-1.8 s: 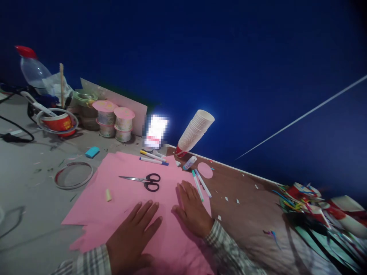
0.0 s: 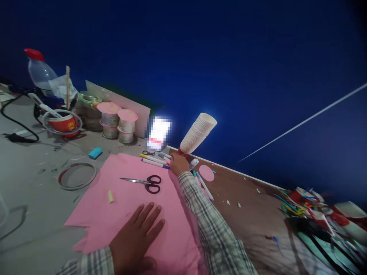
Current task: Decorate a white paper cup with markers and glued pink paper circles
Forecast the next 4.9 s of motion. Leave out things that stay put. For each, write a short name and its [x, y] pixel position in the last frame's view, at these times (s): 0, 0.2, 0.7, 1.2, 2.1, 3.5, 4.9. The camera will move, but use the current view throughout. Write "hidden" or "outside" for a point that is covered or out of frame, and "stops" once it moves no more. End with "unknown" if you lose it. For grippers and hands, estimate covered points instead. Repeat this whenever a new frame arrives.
white marker with blue cap: [155, 163] [155, 163] [155, 163] [156, 161] [159, 169] [102, 157] [102, 157]

